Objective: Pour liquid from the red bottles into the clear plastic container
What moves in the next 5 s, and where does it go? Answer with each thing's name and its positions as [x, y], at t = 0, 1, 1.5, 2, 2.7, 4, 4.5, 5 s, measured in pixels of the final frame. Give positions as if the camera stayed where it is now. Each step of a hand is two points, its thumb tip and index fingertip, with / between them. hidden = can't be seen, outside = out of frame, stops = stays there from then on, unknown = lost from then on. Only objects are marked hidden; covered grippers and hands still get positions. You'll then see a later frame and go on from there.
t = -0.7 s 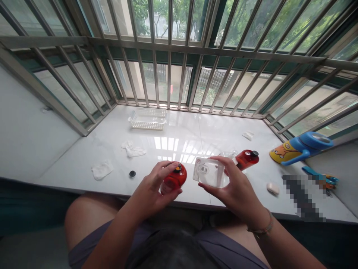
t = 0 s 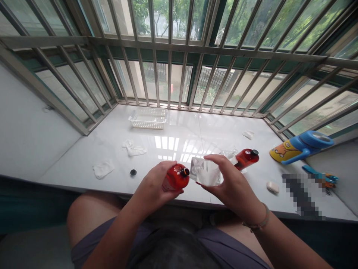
right hand: [202, 178]/[205, 159] [207, 175]/[198, 159] [209, 174]/[198, 158] [211, 173]/[199, 158] [211, 172]/[199, 157] [212, 171]/[198, 157] stops

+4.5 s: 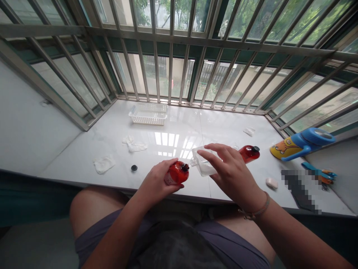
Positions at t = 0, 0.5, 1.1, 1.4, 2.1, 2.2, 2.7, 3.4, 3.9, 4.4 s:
red bottle with black neck: [176, 173] [176, 172] [176, 172] [176, 172] [177, 172] [177, 172] [178, 171] [182, 170] stops
clear plastic container: [206, 161] [205, 161] [205, 160] [204, 159] [203, 158] [203, 158] [202, 157] [202, 154] [203, 151] [202, 150]
left hand: [180, 186]/[179, 160] [180, 185]/[178, 160] [180, 185]/[178, 160] [180, 184]/[178, 159] [181, 184]/[177, 159] [182, 184]/[177, 159] [184, 184]/[179, 159] [190, 185]/[183, 157] stops
right hand: [212, 165]/[199, 152] [213, 164]/[197, 152] [211, 162]/[196, 153] [211, 161]/[195, 153] [210, 159]/[194, 153] [210, 160]/[193, 153] [208, 159]/[193, 153] [210, 157]/[192, 152] [212, 154]/[193, 150] [210, 154]/[191, 150]

